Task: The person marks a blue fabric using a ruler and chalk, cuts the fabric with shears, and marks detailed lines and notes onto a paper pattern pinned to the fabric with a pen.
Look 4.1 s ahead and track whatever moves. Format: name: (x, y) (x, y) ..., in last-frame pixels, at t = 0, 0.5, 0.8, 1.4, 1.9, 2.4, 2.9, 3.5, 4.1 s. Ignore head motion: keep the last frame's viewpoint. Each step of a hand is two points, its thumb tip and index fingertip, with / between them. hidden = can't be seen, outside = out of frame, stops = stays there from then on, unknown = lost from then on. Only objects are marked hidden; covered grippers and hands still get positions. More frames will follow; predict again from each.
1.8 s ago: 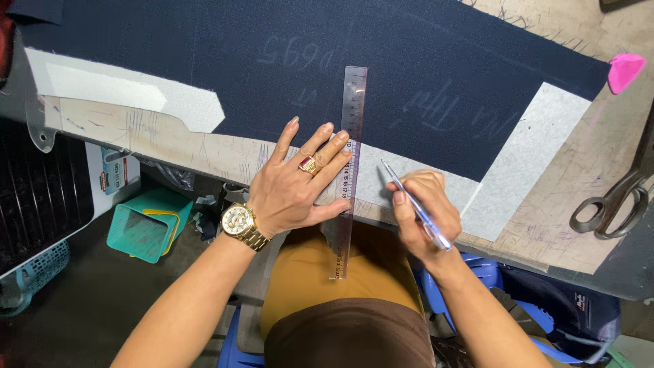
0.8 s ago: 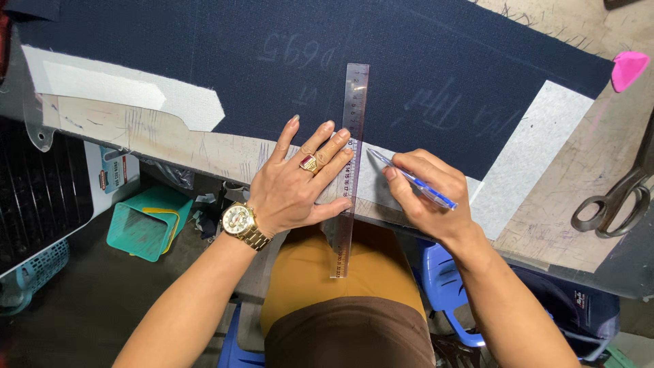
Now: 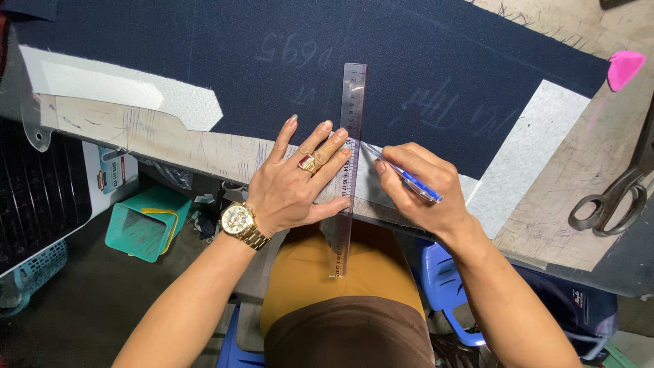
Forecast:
clear plastic ruler: (348, 170) (346, 170) (345, 172) (329, 150) (328, 184) stops
blue ballpoint pen: (403, 173) (383, 214) (407, 147) (347, 243) (431, 158) (416, 140) (417, 140) (409, 140) (396, 143)
left hand: (354, 198)/(351, 150) (353, 199)/(348, 151) (351, 198)/(346, 152) (337, 183)/(327, 144) (328, 210)/(320, 185) stops
right hand: (379, 163)/(376, 156) (362, 203)/(361, 192) (375, 158)/(370, 156) (319, 248)/(319, 246) (392, 167)/(384, 151) (384, 141)/(383, 134) (383, 140)/(382, 146) (375, 140)/(376, 151) (362, 144)/(364, 153)

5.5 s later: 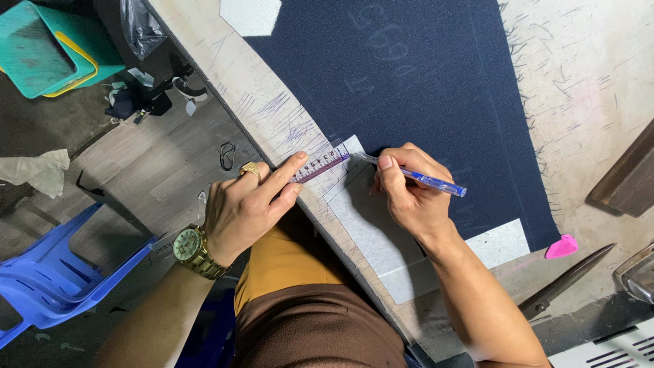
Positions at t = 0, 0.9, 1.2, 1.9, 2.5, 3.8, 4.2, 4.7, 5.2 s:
clear plastic ruler: (311, 169) (310, 168) (309, 168) (305, 162) (305, 160) (384, 135) (384, 169) (381, 175) (380, 174)
blue ballpoint pen: (411, 175) (399, 177) (406, 174) (402, 169) (395, 168) (406, 256) (328, 230) (306, 216) (330, 214)
left hand: (294, 184)/(307, 156) (294, 184)/(307, 156) (292, 185)/(304, 157) (291, 179)/(303, 148) (290, 178)/(302, 149) (348, 108)/(358, 101) (360, 133)/(383, 148) (363, 136)/(383, 152) (365, 136)/(383, 155)
right hand: (382, 154)/(375, 167) (371, 159)/(365, 166) (378, 155)/(370, 165) (376, 147)/(368, 161) (369, 148)/(362, 158) (427, 242)/(425, 232) (347, 219)/(351, 218) (326, 201)/(328, 199) (351, 200)/(350, 199)

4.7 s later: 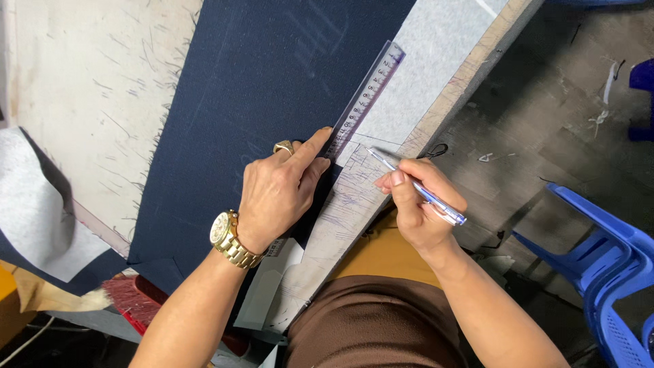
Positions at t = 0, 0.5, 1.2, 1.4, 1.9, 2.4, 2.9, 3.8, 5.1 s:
clear plastic ruler: (353, 118) (352, 120) (351, 122) (350, 122) (347, 121) (348, 120) (343, 128) (342, 132) (249, 254)
blue ballpoint pen: (417, 186) (405, 170) (390, 176) (381, 189) (394, 168) (376, 191) (396, 182) (381, 194) (272, 139)
left hand: (325, 161)/(330, 132) (324, 158)/(332, 130) (323, 160)/(331, 129) (323, 159)/(331, 130) (323, 160)/(329, 130) (323, 160)/(330, 130) (316, 169)/(323, 140) (315, 171)/(320, 141) (271, 271)/(253, 265)
right hand: (396, 172)/(395, 166) (384, 154)/(384, 151) (369, 162)/(362, 155) (363, 170)/(358, 168) (375, 152)/(370, 149) (362, 174)/(353, 170) (376, 166)/(370, 159) (359, 173)/(352, 167) (249, 149)/(241, 141)

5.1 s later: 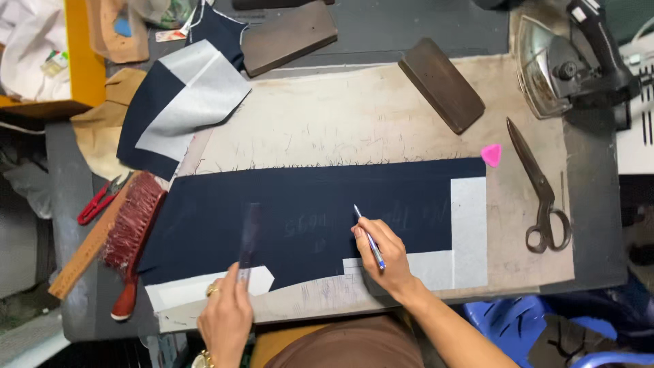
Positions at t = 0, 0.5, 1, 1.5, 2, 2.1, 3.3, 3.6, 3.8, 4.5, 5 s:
clear plastic ruler: (246, 256) (246, 305) (253, 307) (251, 311) (253, 309) (254, 309) (251, 310) (248, 311) (252, 309) (258, 307) (263, 304)
blue ballpoint pen: (370, 238) (342, 232) (297, 260) (288, 257) (291, 254) (291, 254) (265, 278) (262, 282) (261, 281) (271, 259) (288, 243)
left hand: (245, 280)/(240, 264) (249, 333)/(240, 321) (264, 326)/(245, 311) (264, 324)/(242, 312) (265, 324)/(245, 311) (264, 324)/(245, 311) (260, 326)/(241, 313) (258, 325)/(238, 311) (261, 326)/(241, 313) (269, 325)/(250, 312) (271, 324)/(253, 309)
right hand: (359, 231)/(355, 223) (326, 237)/(322, 235) (281, 266)/(281, 264) (273, 264)/(274, 265) (277, 261)/(277, 262) (276, 261)/(277, 262) (248, 288)/(252, 290) (246, 292)/(250, 294) (244, 291)/(249, 295) (254, 272)/(261, 277) (272, 253)/(281, 261)

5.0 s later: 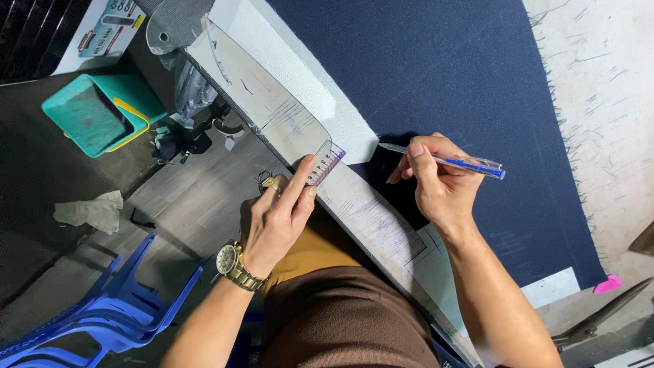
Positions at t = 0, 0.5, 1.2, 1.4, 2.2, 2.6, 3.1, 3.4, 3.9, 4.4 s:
blue ballpoint pen: (441, 159) (440, 160) (388, 170) (390, 169) (408, 172) (432, 178) (431, 176) (428, 179) (395, 177) (408, 176)
right hand: (410, 143)/(402, 159) (410, 144)/(402, 160) (358, 153)/(353, 159) (359, 152)/(356, 160) (371, 154)/(367, 165) (400, 158)/(393, 174) (400, 158)/(394, 173) (396, 161)/(390, 175) (368, 161)/(364, 169) (378, 159)/(374, 171)

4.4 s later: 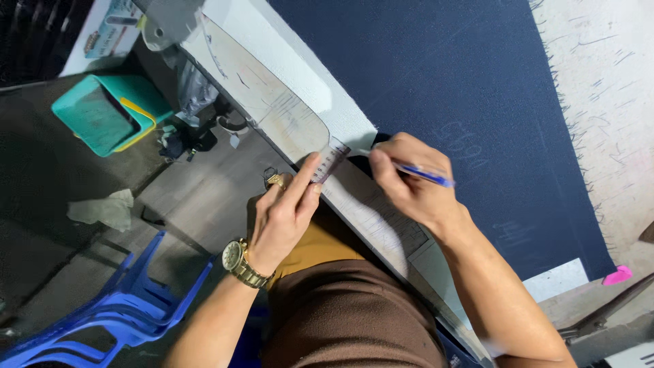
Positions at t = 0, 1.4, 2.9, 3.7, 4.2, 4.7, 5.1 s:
clear plastic ruler: (328, 164) (382, 156) (379, 157) (383, 158) (385, 160) (384, 158) (382, 156)
blue ballpoint pen: (406, 169) (365, 255) (332, 204) (332, 197) (318, 182) (335, 202) (336, 201)
left hand: (308, 185)/(310, 154) (333, 122)/(372, 137) (344, 127)/(378, 143) (345, 127)/(380, 144) (346, 127)/(380, 144) (345, 126)/(379, 143) (339, 123)/(375, 137)
right hand: (375, 153)/(372, 164) (387, 240)/(385, 230) (347, 187)/(347, 184) (343, 179)/(347, 176) (336, 165)/(341, 165) (350, 184)/(353, 180) (351, 183)/(355, 181)

